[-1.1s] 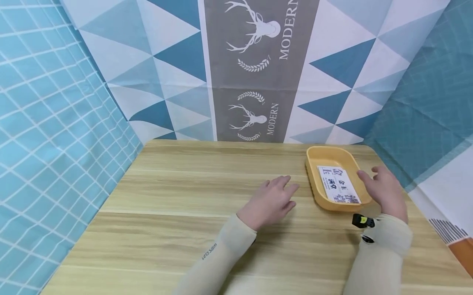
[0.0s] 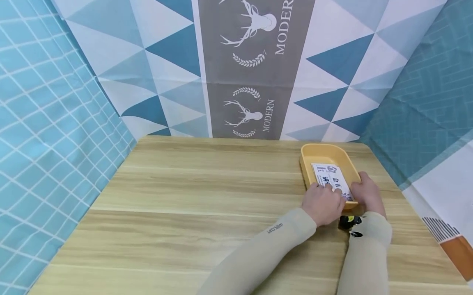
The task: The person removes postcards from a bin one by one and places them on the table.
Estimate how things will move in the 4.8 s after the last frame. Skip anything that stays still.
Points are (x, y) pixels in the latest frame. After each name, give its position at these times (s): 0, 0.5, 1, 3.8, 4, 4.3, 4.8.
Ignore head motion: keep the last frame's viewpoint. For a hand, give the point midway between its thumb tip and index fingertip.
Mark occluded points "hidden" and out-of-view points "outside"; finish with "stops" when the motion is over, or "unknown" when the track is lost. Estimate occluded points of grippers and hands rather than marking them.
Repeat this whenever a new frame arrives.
white postcard with purple corner patterns: (332, 181) (333, 181) (333, 180) (288, 153) (282, 152) (283, 163) (280, 176)
left hand: (336, 201) (334, 200) (332, 200) (277, 165) (271, 166) (271, 174) (270, 182)

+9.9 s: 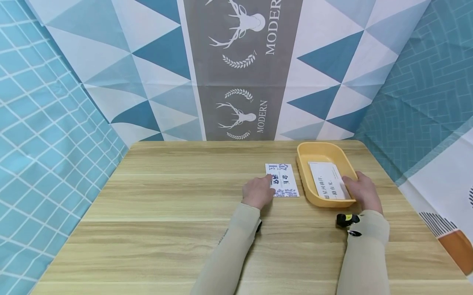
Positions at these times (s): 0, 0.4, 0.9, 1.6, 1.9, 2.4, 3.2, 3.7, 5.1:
left hand: (269, 185) (269, 185) (273, 187) (286, 197) (298, 192) (340, 187) (329, 191) stops

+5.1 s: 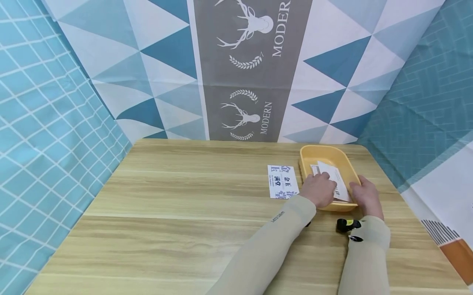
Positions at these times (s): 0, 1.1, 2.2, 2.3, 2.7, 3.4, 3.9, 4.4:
white postcard with gray text: (333, 180) (340, 173) (278, 166) (276, 169) (277, 177) stops
left hand: (331, 193) (333, 182) (266, 172) (264, 175) (265, 182) (266, 181) (267, 178) (264, 177)

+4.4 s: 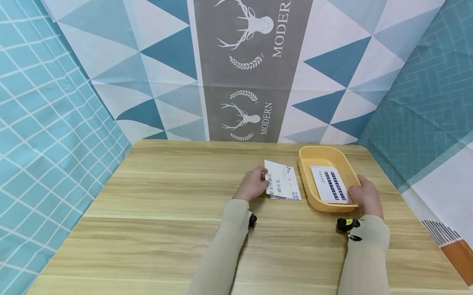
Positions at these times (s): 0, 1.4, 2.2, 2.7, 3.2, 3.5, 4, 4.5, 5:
left hand: (264, 178) (265, 184) (263, 185) stops

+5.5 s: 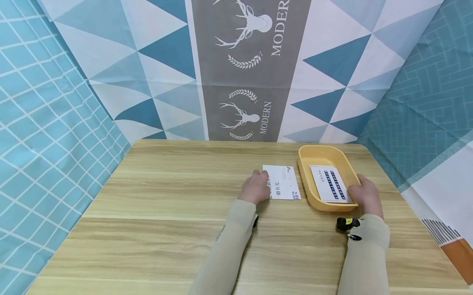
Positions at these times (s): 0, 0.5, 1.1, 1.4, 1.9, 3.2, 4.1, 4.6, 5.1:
white postcard with two navy text stripes: (330, 184) (330, 184) (330, 184) (330, 184) (329, 183) (331, 179) (335, 177) (335, 163) (335, 163)
left hand: (262, 186) (275, 180) (338, 196) (336, 198) (332, 192) (333, 184) (325, 178) (324, 172) (313, 170)

